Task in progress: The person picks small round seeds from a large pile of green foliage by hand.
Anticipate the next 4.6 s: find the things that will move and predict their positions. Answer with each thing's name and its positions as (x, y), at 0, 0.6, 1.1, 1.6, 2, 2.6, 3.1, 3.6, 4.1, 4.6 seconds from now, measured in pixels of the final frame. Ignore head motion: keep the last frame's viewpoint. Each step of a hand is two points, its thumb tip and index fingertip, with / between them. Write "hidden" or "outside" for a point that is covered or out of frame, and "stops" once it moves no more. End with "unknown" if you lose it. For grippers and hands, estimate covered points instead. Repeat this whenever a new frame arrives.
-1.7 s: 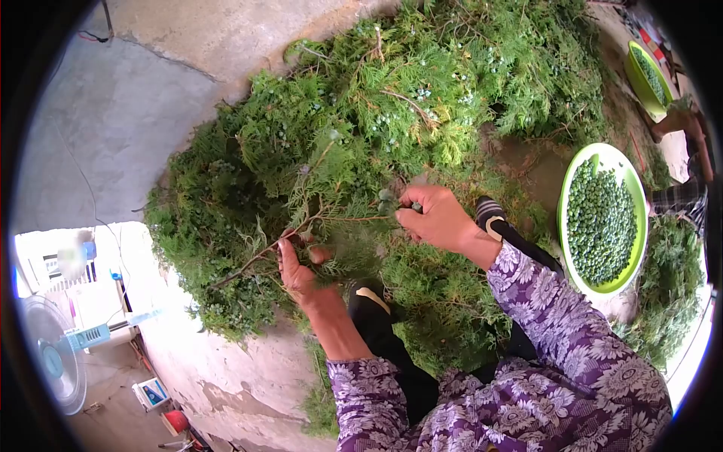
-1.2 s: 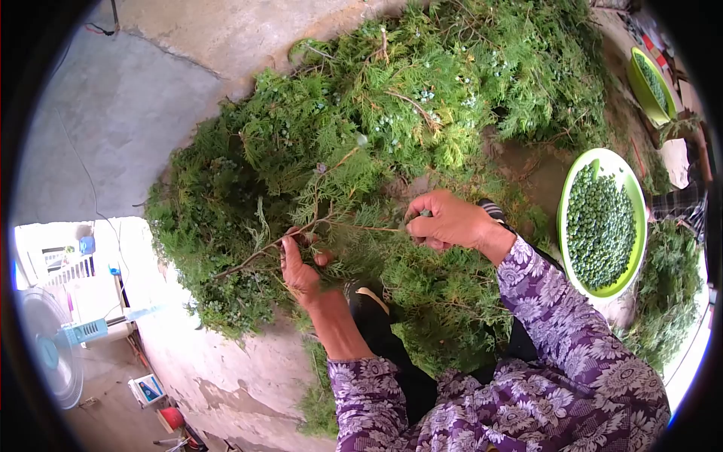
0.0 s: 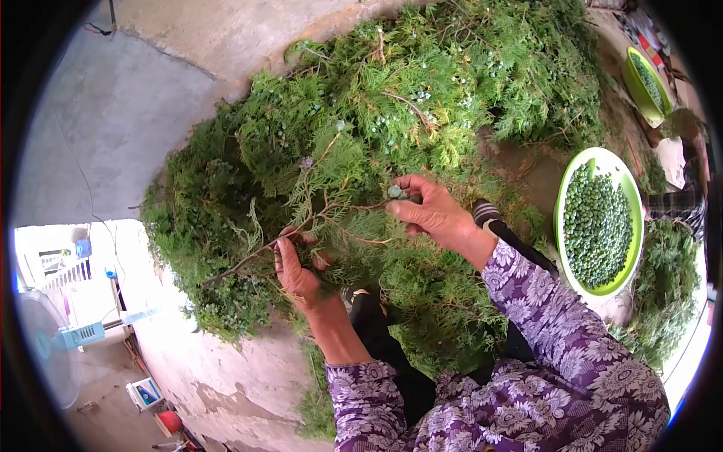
handful of round green seeds: (404, 195) (414, 187) (434, 173) (415, 199) (411, 205) (422, 205) (456, 182) (622, 232) hidden hidden
small leafy cypress sprig: hidden hidden hidden hidden hidden hidden hidden (406, 220) (392, 225) (390, 262)
left hand: (277, 242)/(289, 231) (295, 231)/(307, 221) (348, 226)/(319, 207) (414, 228)/(414, 216) (411, 225)/(414, 225) (418, 228)/(425, 229) (404, 246)/(412, 256) (386, 235)/(394, 250) (378, 234)/(383, 245) (325, 243)/(335, 254)
right hand: (392, 201)/(390, 190) (401, 195)/(398, 184) (424, 174)/(422, 168) (408, 206)/(401, 196) (414, 184)/(404, 192) (405, 217)/(405, 216) (455, 156)/(448, 167) (640, 216)/(628, 216) (639, 218)/(628, 219) (484, 268)/(477, 245)

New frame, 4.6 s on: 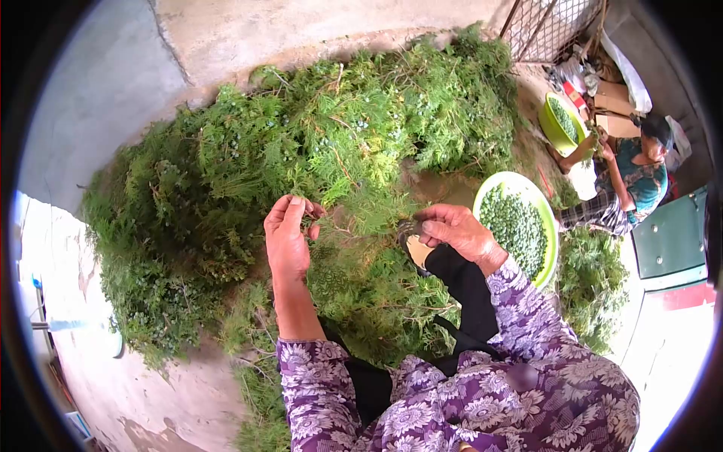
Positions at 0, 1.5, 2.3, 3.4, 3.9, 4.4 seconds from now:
small leafy cypress sprig: (350, 220) (347, 210) (362, 229) (413, 254) hidden hidden
left hand: (300, 195)/(305, 208) (322, 209)/(319, 193) (357, 232)/(359, 218) (410, 270)/(417, 268) (389, 289)/(388, 280) (333, 264)/(331, 255)
right hand: (426, 225)/(417, 216) (371, 205)/(371, 189) (368, 229)/(373, 221) (546, 210)/(547, 206) (413, 211)/(413, 213) (318, 249)/(323, 239)

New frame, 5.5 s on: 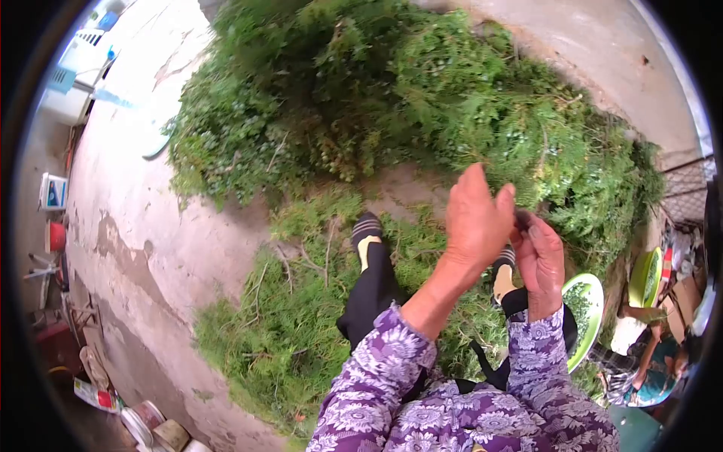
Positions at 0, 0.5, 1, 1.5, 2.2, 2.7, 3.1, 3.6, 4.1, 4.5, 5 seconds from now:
tiny cypress sprig with seeds: (522, 219) (470, 157) (545, 217) (538, 231) (547, 252) hidden hidden hidden hidden hidden hidden
cypress branch with curved brown stem: (542, 153) (542, 153) (542, 153) (542, 153) (542, 153) (542, 153) (542, 153) (542, 153) (548, 173) (541, 260) (541, 336)
left hand: (506, 189)/(478, 169) (496, 165)/(495, 163) (537, 224)/(534, 220) (533, 239)/(525, 240) (547, 256)/(540, 259) (510, 304)/(516, 290) (515, 293)/(518, 280) (512, 294)/(514, 279) (508, 284)/(508, 269) (499, 325)/(498, 304) (545, 325)/(547, 329)
right hand: (534, 228)/(523, 212) (522, 236)/(510, 218) (570, 211)/(563, 193) (544, 237)/(543, 225) (550, 226)/(550, 222) (556, 227)/(559, 219) (596, 260)/(598, 254) (571, 224)/(580, 212) (540, 170)/(542, 170) (575, 256)/(568, 258) (512, 420)/(520, 414)

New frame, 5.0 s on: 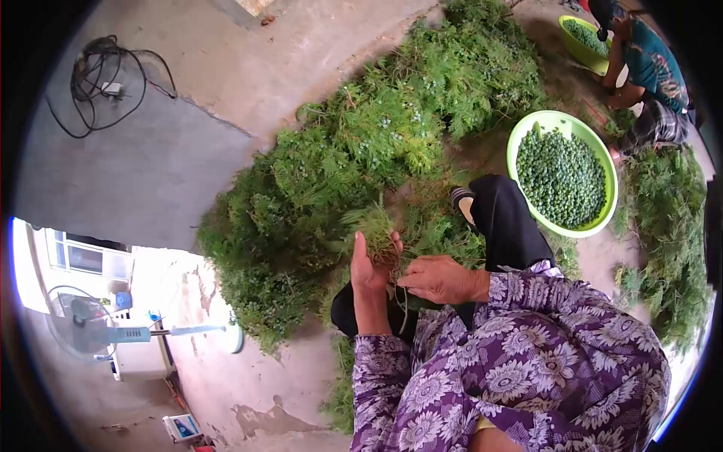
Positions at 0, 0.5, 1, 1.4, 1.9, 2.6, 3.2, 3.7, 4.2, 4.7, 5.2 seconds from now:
cypress branch with curved brown stem: (375, 235) (357, 229) (424, 259) (429, 264) (418, 268) (437, 267) (430, 265) (422, 262) (354, 280) (349, 284) (393, 275)
left hand: (357, 232)/(384, 226) (375, 251)/(371, 241) (425, 281)/(416, 268) (428, 290)/(423, 275) (417, 298)/(412, 287) (429, 294)/(427, 286) (424, 295)/(420, 284) (424, 291)/(418, 277) (361, 292)/(374, 281) (358, 294)/(378, 283) (396, 287)/(419, 284)
right hand: (415, 293)/(405, 285) (447, 257)/(442, 246) (462, 233)/(454, 206) (454, 239)/(449, 222) (482, 151)/(480, 156) (444, 240)/(433, 226) (448, 248)/(445, 237) (453, 243)/(445, 235) (494, 163)/(492, 162) (558, 140)/(571, 132) (438, 237)/(430, 215)

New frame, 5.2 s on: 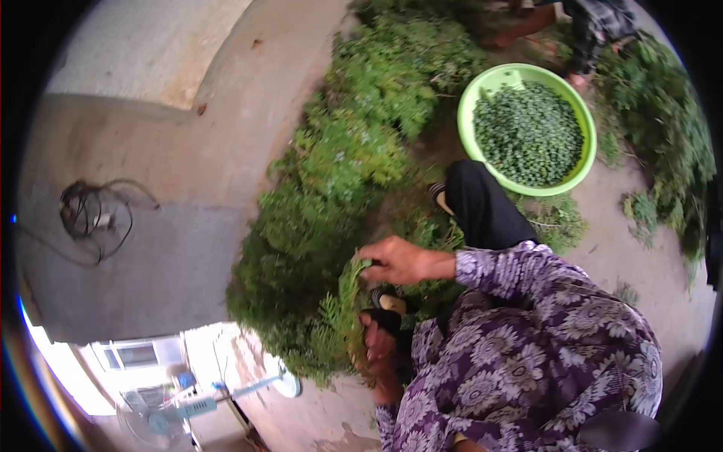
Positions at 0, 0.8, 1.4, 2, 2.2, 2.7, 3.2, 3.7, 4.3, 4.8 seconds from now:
cypress branch with curved brown stem: (341, 319) (329, 313) (315, 308) hidden hidden hidden hidden hidden hidden hidden
left hand: (347, 328)/(365, 321) (330, 330)/(345, 313) (314, 335)/(315, 321) (407, 391)/(396, 390) (395, 385)/(387, 383) (374, 351)/(361, 350) (326, 240)/(314, 236) (356, 208)/(350, 198) (299, 191)/(294, 192) (290, 197)/(288, 199)
right hand: (368, 277)/(357, 259) (497, 124)/(501, 99) (464, 151)/(465, 135) (476, 146)/(478, 135) (479, 146)/(481, 134) (490, 159)/(491, 146) (467, 174)/(467, 161) (401, 190)/(399, 182) (315, 190)/(316, 179) (324, 185)/(329, 179)

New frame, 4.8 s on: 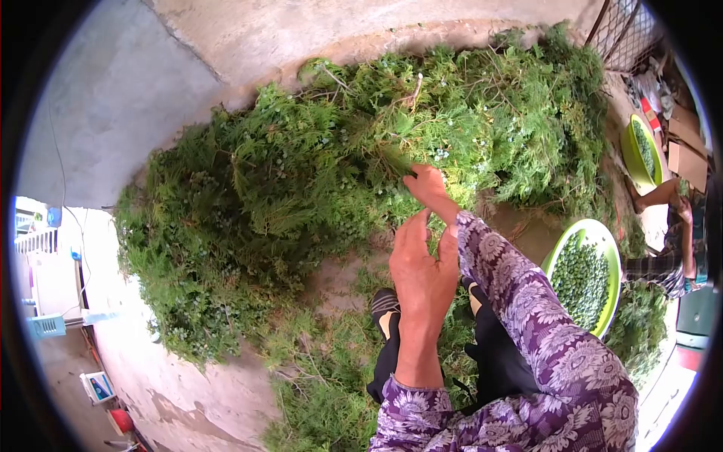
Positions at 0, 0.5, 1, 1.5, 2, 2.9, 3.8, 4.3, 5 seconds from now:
bushy cypress branch with seeds: (390, 164) (420, 201) (502, 275) (498, 279) (439, 265) (458, 261) (414, 265) (444, 271) (398, 261)
left hand: (449, 229)/(422, 212) (400, 235)/(397, 227) (454, 267)/(446, 253) (506, 281)/(493, 265) (426, 255)/(428, 244) (466, 261)/(451, 253) (386, 260)/(394, 244) (399, 258)/(411, 241) (363, 263)/(373, 248)
right hand: (405, 177)/(412, 172) (449, 209)/(457, 215) (519, 302)/(526, 303) (526, 291)/(508, 272) (516, 278)/(513, 276) (479, 281)/(485, 264) (532, 266)/(526, 264) (499, 293)/(494, 278) (508, 312)/(496, 311)

